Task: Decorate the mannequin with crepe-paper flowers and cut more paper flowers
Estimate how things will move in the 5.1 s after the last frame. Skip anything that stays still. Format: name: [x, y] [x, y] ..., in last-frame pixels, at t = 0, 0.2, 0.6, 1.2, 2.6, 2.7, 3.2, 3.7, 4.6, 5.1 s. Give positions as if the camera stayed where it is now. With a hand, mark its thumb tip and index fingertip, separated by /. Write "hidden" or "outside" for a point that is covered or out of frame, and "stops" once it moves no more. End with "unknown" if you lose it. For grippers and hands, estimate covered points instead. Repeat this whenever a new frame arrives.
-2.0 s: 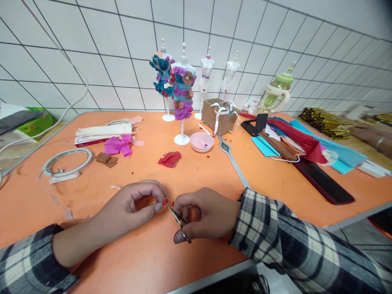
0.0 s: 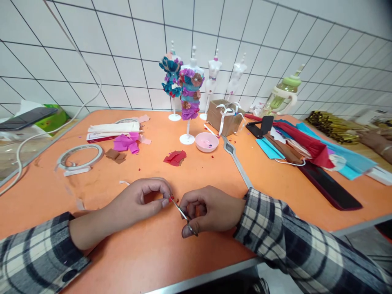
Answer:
small metal scissors: [184, 215] [184, 215] [184, 214] [184, 217] [183, 216] [183, 215] [183, 216] [177, 204] [176, 196] [176, 196]
tiny red crepe-paper piece: [171, 198] [171, 198] [170, 199] [171, 199] [169, 198] [169, 198] [169, 198] [166, 186] [162, 181] [162, 180]
left hand: [169, 201]/[164, 206] [169, 202]/[165, 206] [170, 201]/[165, 205] [168, 203]/[165, 206] [166, 203]/[164, 207] [166, 203]/[164, 207] [167, 204]/[164, 207] [166, 190]/[163, 194] [166, 186]/[160, 189] [165, 187]/[161, 189]
right hand: [178, 246]/[185, 222] [178, 246]/[186, 222] [179, 245]/[186, 223] [180, 248]/[187, 225] [179, 247]/[185, 224] [179, 247]/[186, 225] [179, 248]/[185, 225] [173, 230]/[179, 210] [172, 217]/[175, 205] [172, 218]/[174, 205]

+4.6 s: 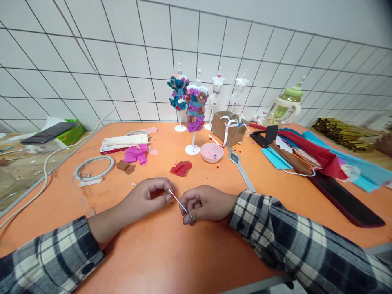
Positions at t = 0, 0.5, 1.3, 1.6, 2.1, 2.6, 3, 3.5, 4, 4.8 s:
right hand: [180, 230]/[183, 217] [180, 231]/[181, 217] [184, 233]/[183, 219] [186, 235]/[184, 220] [186, 235]/[185, 220] [183, 236]/[186, 219] [182, 233]/[186, 219] [183, 234]/[186, 220] [182, 233]/[186, 220] [182, 231]/[186, 220]

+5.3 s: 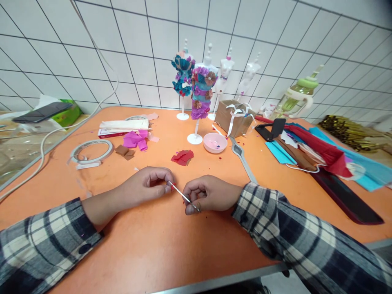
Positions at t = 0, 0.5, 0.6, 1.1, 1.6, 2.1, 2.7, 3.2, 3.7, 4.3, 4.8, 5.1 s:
small metal scissors: [185, 197] [185, 197] [185, 197] [185, 197] [185, 198] [185, 198] [201, 178] [201, 178] [194, 170] stops
tiny red crepe-paper piece: [170, 184] [170, 184] [170, 184] [171, 184] [171, 185] [170, 185] [172, 177] [171, 171] [182, 187] [181, 197] [182, 190] [184, 180]
left hand: [172, 189]/[168, 192] [172, 189]/[168, 192] [172, 189]/[168, 192] [173, 189]/[168, 193] [173, 191]/[168, 192] [174, 190]/[168, 193] [174, 179]/[169, 181] [173, 171]/[172, 175] [176, 186]/[180, 186] [178, 193]/[178, 182] [179, 188]/[176, 190] [175, 182]/[175, 178]
right hand: [182, 218]/[185, 208] [182, 218]/[186, 208] [182, 219]/[186, 208] [182, 218]/[187, 208] [182, 220]/[186, 210] [183, 220]/[185, 210] [206, 191]/[208, 181] [204, 186]/[202, 178] [182, 193]/[183, 191] [184, 195]/[183, 197] [188, 193]/[189, 195] [188, 185]/[190, 187]

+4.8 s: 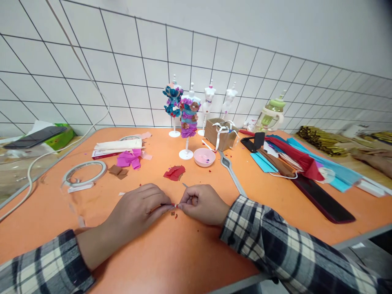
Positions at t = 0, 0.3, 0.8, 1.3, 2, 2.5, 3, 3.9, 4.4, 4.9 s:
tiny red crepe-paper piece: [175, 206] [177, 195] [177, 195] [174, 204] [174, 208] [175, 205] [176, 205] [176, 207] [177, 204] [176, 203]
left hand: [171, 203]/[169, 206] [168, 198]/[168, 194] [172, 195]/[171, 193] [174, 203]/[172, 208] [174, 205]/[173, 212] [173, 204]/[171, 210] [174, 205]/[175, 211] [174, 205]/[174, 212] [175, 203]/[177, 209] [173, 202]/[174, 210]
right hand: [181, 208]/[182, 210] [180, 200]/[182, 202] [179, 199]/[178, 198] [176, 203]/[176, 199] [178, 208]/[177, 207] [179, 208]/[176, 203] [177, 206]/[179, 204] [179, 209]/[177, 205] [178, 205]/[181, 203] [178, 206]/[179, 204]

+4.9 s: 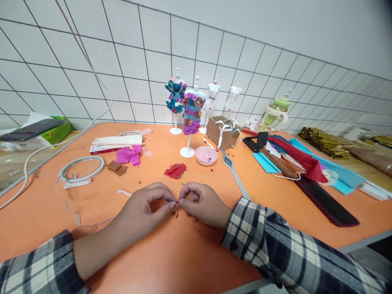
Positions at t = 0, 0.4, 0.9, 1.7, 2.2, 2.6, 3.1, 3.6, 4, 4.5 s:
left hand: [174, 201]/[175, 209] [177, 201]/[177, 199] [176, 205]/[175, 212] [175, 208]/[174, 213] [175, 207]/[173, 212] [178, 204]/[173, 202] [175, 203]/[177, 204] [174, 203]/[174, 208] stops
right hand: [179, 205]/[180, 203] [178, 197]/[182, 196] [179, 206]/[175, 197] [180, 209]/[179, 208] [182, 204]/[177, 200] [182, 205]/[180, 204] [180, 206]/[180, 205] [180, 204]/[179, 203] [179, 207]/[179, 206] [181, 208]/[182, 208]

